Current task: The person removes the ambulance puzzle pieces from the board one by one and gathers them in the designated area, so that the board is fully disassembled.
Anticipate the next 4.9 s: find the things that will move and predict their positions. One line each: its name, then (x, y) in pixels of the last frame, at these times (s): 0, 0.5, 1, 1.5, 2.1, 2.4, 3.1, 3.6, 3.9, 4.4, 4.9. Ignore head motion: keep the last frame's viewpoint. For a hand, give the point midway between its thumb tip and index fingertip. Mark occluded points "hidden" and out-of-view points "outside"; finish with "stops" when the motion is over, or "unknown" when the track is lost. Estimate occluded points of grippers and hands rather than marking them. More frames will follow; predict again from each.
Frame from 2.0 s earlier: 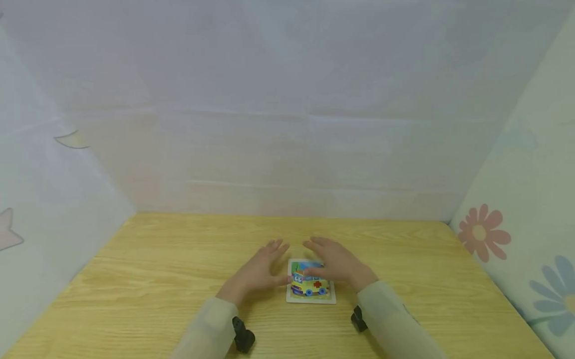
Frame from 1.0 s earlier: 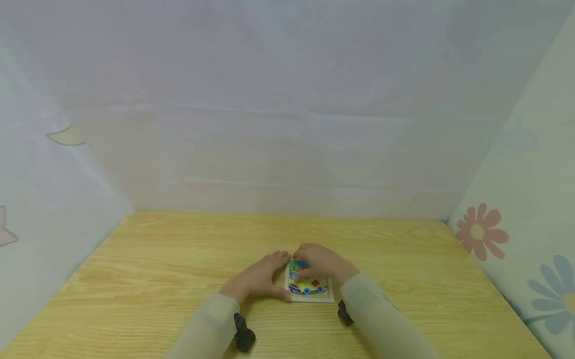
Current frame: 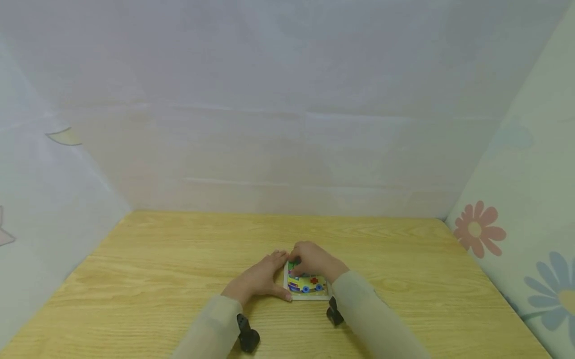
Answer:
green corner puzzle piece: (293, 265) (293, 266) (293, 265) (293, 265) (293, 265) (294, 264) (294, 263) (297, 256) (303, 252) (315, 251) (326, 251)
right hand: (282, 269) (284, 268) (284, 267) (284, 266) (283, 267) (283, 266) (283, 264) (290, 250) (296, 245) (308, 245) (320, 246)

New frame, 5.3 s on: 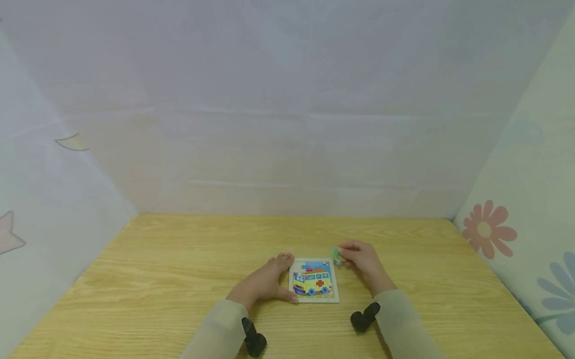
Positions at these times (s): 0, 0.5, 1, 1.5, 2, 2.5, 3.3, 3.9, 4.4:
right hand: (331, 249) (334, 254) (334, 256) (336, 252) (326, 248) (313, 253) (302, 264) (299, 268) (298, 269)

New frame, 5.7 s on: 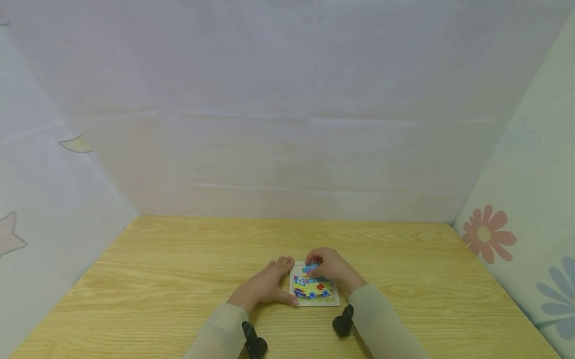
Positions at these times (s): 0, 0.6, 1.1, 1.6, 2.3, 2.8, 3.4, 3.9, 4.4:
blue and red edge puzzle piece: (311, 268) (311, 268) (311, 268) (311, 268) (313, 264) (322, 260) (335, 259) (347, 261) (355, 261)
right hand: (299, 270) (299, 270) (301, 271) (299, 270) (306, 258) (315, 252) (330, 253) (342, 255) (350, 255)

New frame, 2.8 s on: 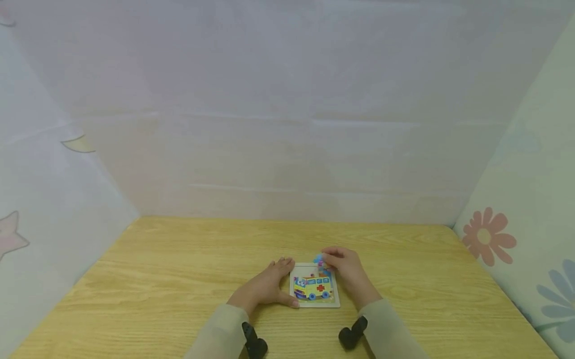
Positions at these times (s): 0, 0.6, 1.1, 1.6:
blue and red edge puzzle piece: (322, 261) (335, 261) (347, 262) (355, 263)
right hand: (315, 254) (330, 255) (342, 256) (350, 257)

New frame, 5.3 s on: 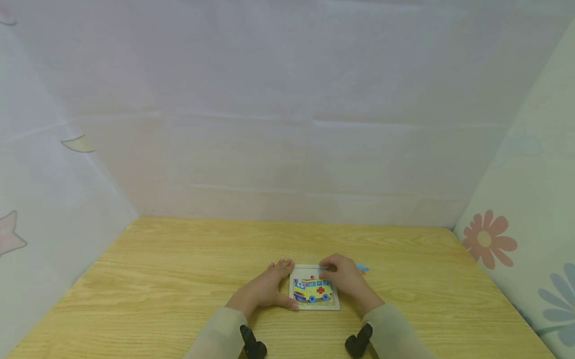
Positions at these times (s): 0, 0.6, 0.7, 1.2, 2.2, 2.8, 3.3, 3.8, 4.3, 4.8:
blue and white corner puzzle piece: (324, 271) (324, 272) (324, 272) (323, 273) (323, 272) (324, 272) (324, 270) (327, 270) (328, 267) (339, 266)
right hand: (312, 270) (310, 273) (310, 273) (311, 275) (311, 275) (311, 273) (310, 272) (314, 271) (317, 261) (329, 257)

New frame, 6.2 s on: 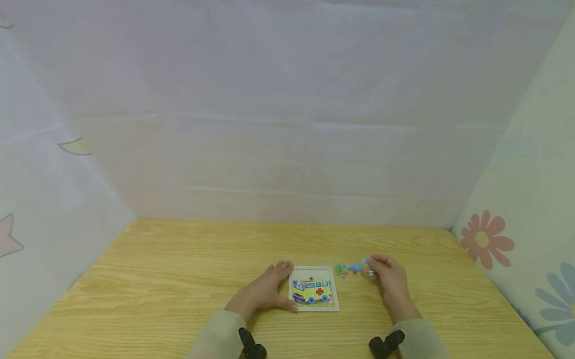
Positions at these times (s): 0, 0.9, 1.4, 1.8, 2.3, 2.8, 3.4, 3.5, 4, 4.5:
right hand: (362, 257) (368, 261) (366, 263) (366, 264) (368, 258) (353, 247) (326, 252) (323, 254) (303, 265) (293, 279)

